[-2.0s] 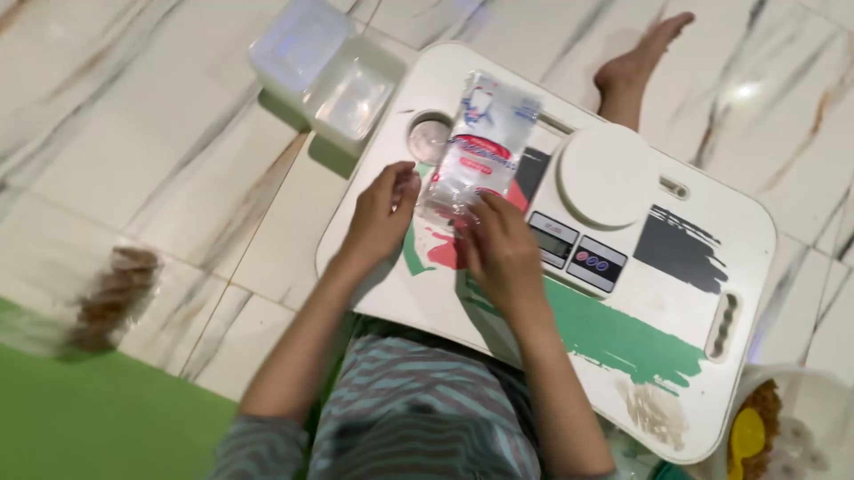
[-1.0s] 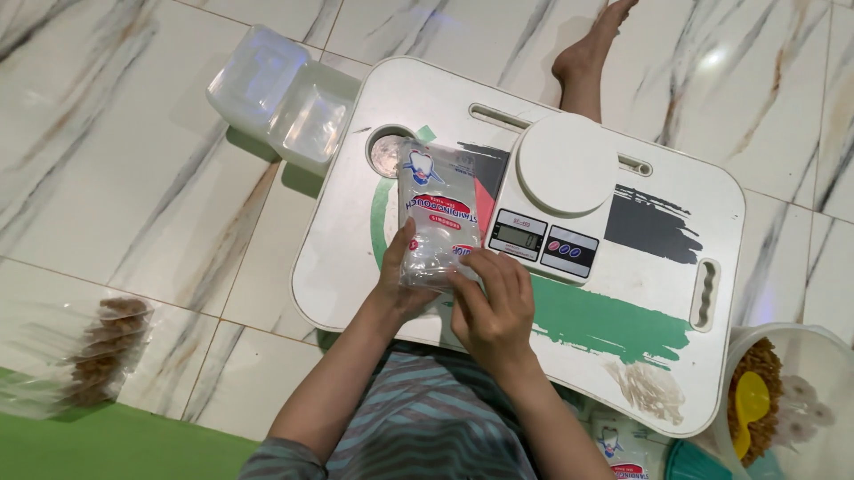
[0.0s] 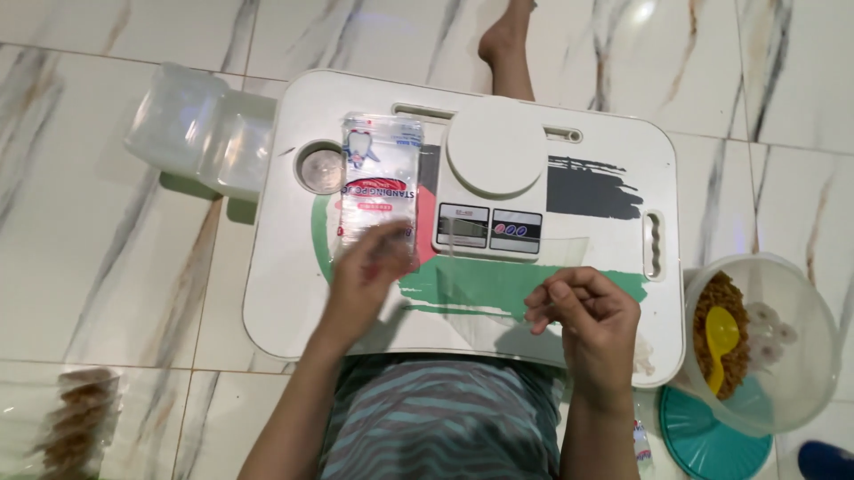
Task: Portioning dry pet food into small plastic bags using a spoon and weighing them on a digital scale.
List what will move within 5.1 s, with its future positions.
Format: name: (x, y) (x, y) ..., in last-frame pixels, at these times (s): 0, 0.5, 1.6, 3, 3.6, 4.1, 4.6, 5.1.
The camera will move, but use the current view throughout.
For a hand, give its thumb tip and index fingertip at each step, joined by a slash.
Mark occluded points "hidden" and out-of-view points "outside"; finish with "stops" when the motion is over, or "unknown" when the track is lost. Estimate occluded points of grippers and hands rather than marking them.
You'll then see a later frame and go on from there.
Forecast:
clear plastic zip pouch: (514, 277) (526, 287) (492, 281) (484, 278) (482, 276) (480, 265) (503, 275) (482, 266)
left hand: (402, 256)/(407, 225) (485, 276)/(483, 269) (500, 304)/(503, 304) (500, 310)/(495, 295) (494, 298)/(496, 296) (506, 316)/(486, 313) (485, 295)/(467, 310) (493, 300)/(478, 323)
right hand: (551, 285)/(547, 288) (582, 267)/(643, 241) (505, 328)/(512, 306) (500, 319)/(502, 300) (501, 301)/(501, 283) (507, 309)/(506, 305) (520, 291)/(521, 289) (498, 310)/(490, 290)

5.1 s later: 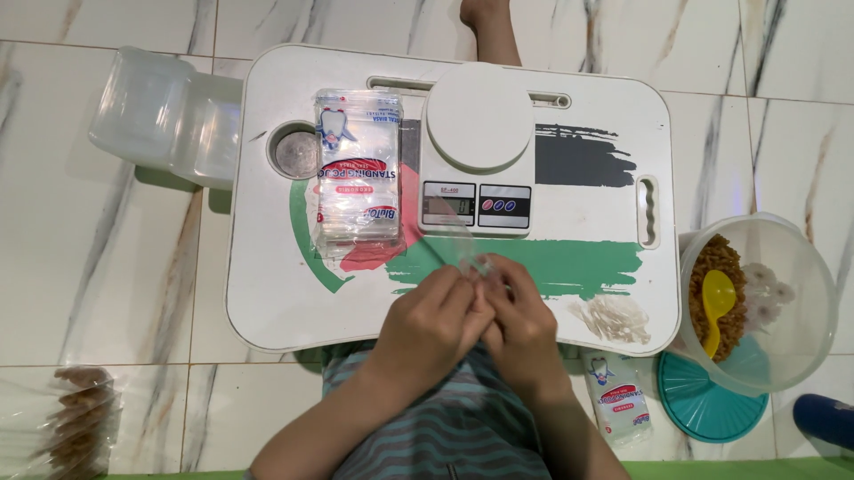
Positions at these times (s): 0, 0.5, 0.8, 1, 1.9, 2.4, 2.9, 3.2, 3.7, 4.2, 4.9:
clear plastic zip pouch: (464, 251) (495, 255) (503, 267) (502, 267) (503, 273) (490, 270) (482, 273) (481, 274) (478, 271) (471, 269) (470, 270)
left hand: (478, 286)/(463, 311) (418, 230)/(407, 209) (429, 256)/(436, 239) (431, 261)/(439, 248) (443, 278)/(431, 267) (434, 255)/(438, 248) (422, 259)/(433, 256) (422, 271)/(431, 258) (417, 262)/(431, 253) (417, 251)/(419, 246) (420, 255)/(420, 247)
right hand: (483, 296)/(474, 275) (540, 283)/(526, 266) (548, 295)/(535, 275) (550, 295)/(536, 277) (557, 314)/(537, 282) (535, 290)/(522, 269) (535, 310)/(520, 271) (533, 319)/(518, 278) (532, 317)/(513, 273) (514, 311)/(505, 272) (512, 308)/(505, 271)

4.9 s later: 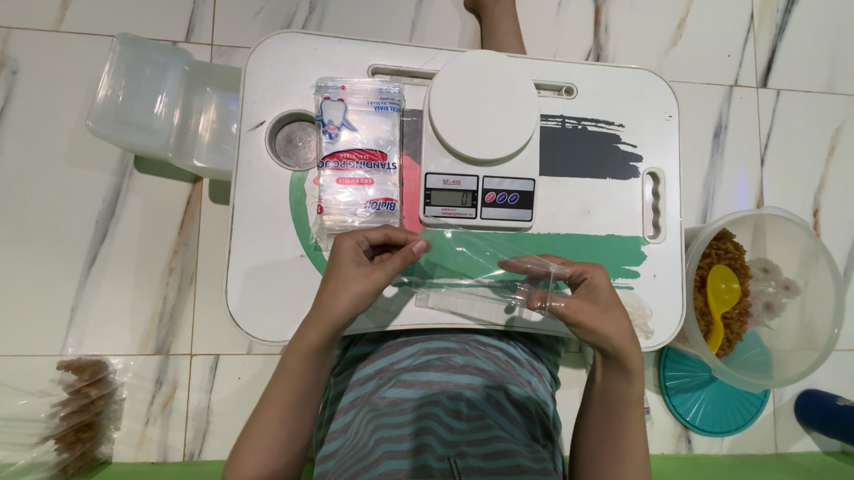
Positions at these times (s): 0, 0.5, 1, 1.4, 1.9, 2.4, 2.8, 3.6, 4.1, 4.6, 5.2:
clear plastic zip pouch: (474, 264) (474, 267) (474, 267) (511, 286) (536, 315) (453, 309) (444, 299) (446, 306) (482, 276) (506, 243) (505, 236)
yellow plastic spoon: (723, 291) (723, 291) (723, 291) (723, 291) (723, 291) (728, 291) (730, 295) (736, 287) (773, 266) (612, 215) (580, 212)
left hand: (424, 249)/(423, 241) (421, 257)/(424, 253) (415, 261)/(417, 256) (511, 320)/(544, 235) (586, 341)/(587, 268) (492, 368)/(496, 259) (485, 352)/(485, 262) (485, 358)/(490, 264) (529, 313)/(524, 216) (555, 260)/(528, 181) (558, 256)/(517, 177)
right hand: (517, 303)/(509, 266) (518, 303)/(512, 266) (513, 304)/(506, 265) (506, 289)/(505, 264) (694, 297)/(666, 283) (728, 325)/(724, 327) (731, 327)/(735, 338) (739, 316)/(754, 348) (794, 317)/(777, 348) (671, 276)/(663, 265) (641, 274)/(648, 253)

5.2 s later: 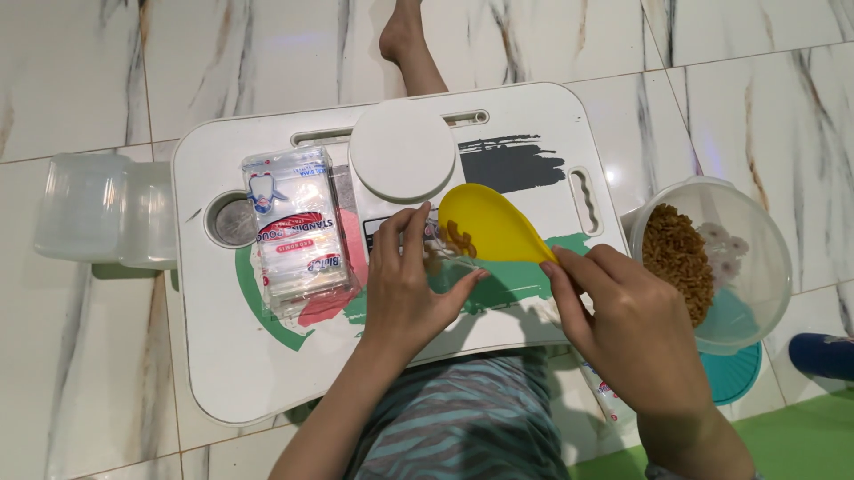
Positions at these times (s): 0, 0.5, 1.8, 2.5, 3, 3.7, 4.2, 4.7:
clear plastic zip pouch: (444, 260) (443, 256) (389, 131) (388, 137) (388, 137) (421, 118) (411, 109) (393, 111)
yellow plastic spoon: (491, 227) (502, 226) (697, 218) (712, 229) (658, 187) (462, 65) (532, 45) (734, 228)
left hand: (486, 271)/(426, 208) (480, 273)/(428, 209) (376, 139)/(277, 93) (316, 264)/(278, 231) (350, 222)/(261, 173) (464, 130)/(382, 61) (462, 130)/(365, 55) (456, 138)/(338, 52)
right hand: (550, 272)/(553, 251) (562, 271)/(557, 260) (727, 272)/(717, 298) (738, 279)/(730, 287) (698, 239)/(691, 254) (526, 109)/(526, 116) (599, 105)/(593, 96) (744, 265)/(747, 277)

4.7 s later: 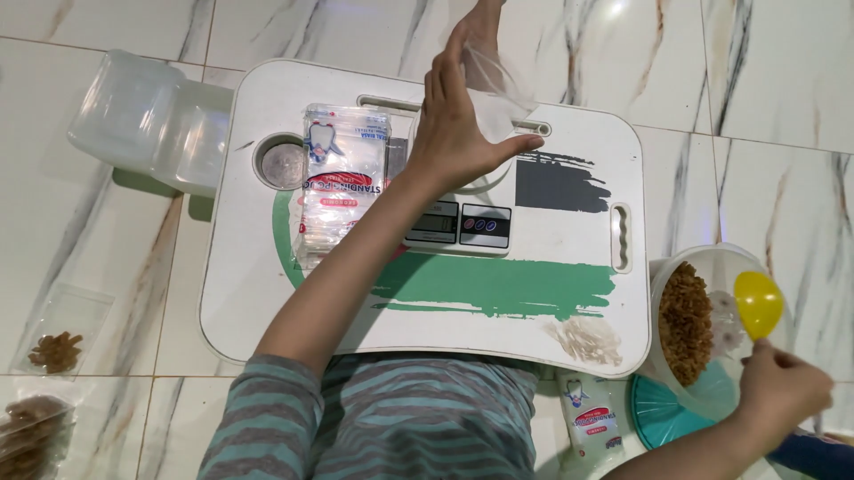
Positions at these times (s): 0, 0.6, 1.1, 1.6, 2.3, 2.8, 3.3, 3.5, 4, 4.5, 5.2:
clear plastic zip pouch: (491, 101) (484, 113) (484, 113) (494, 120) (488, 282) (487, 284) (484, 281) (479, 279) (395, 279) (232, 311) (46, 414)
yellow plastic spoon: (758, 304) (700, 327) (690, 319) stops
left hand: (541, 144)/(461, 28) (344, 98)/(345, 67) (419, 95)/(404, 54) (515, 99)/(510, 84) (495, 277)/(501, 265) (488, 272)/(493, 267) (481, 276)/(487, 277) (477, 271)/(482, 264) (429, 326)/(338, 254) (250, 358)/(104, 297) (31, 401)/outside
right hand: (762, 341)/(761, 353) (708, 348)/(714, 355) (709, 338)/(718, 347) (632, 200)/(640, 172) (505, 272)/(508, 267) (504, 274)/(501, 268) (505, 271)/(502, 268) (500, 273)/(497, 270) (393, 310)/(393, 307) (244, 381)/(226, 347) (408, 257)/(403, 234)

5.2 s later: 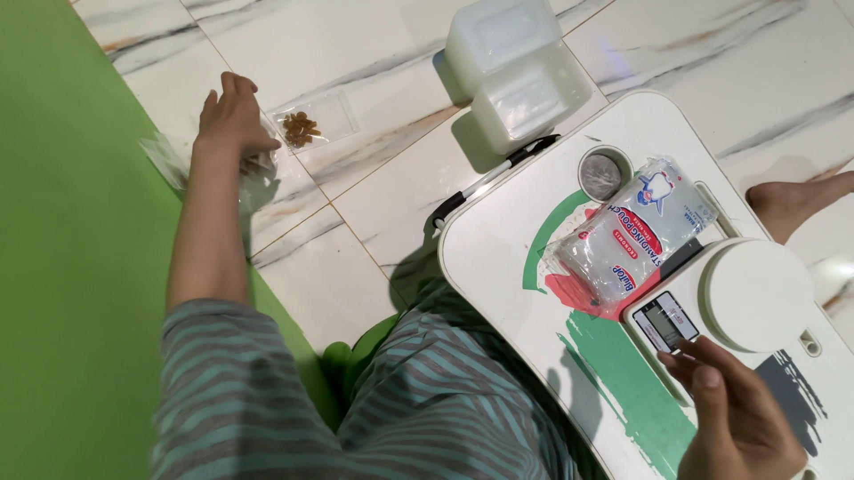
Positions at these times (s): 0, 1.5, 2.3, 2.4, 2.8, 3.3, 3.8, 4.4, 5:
printed pack of plastic pouches: (634, 237) (634, 237) (634, 237) (634, 237) (634, 237) (634, 237) (645, 229) (615, 262) (608, 290)
clear plastic zip pouch: (307, 125) (310, 136) (279, 120) (281, 123) (283, 127) (288, 135) hidden hidden hidden
left hand: (274, 149)/(251, 88) (345, 147)/(348, 123) (268, 118)/(260, 127) (271, 120)/(269, 133) (273, 119)/(275, 138) (271, 106)/(263, 134) (559, 200)/(551, 198) (608, 234)/(655, 271) (632, 278)/(666, 308)
right hand: (705, 365)/(706, 341) (775, 430)/(749, 423) unknown

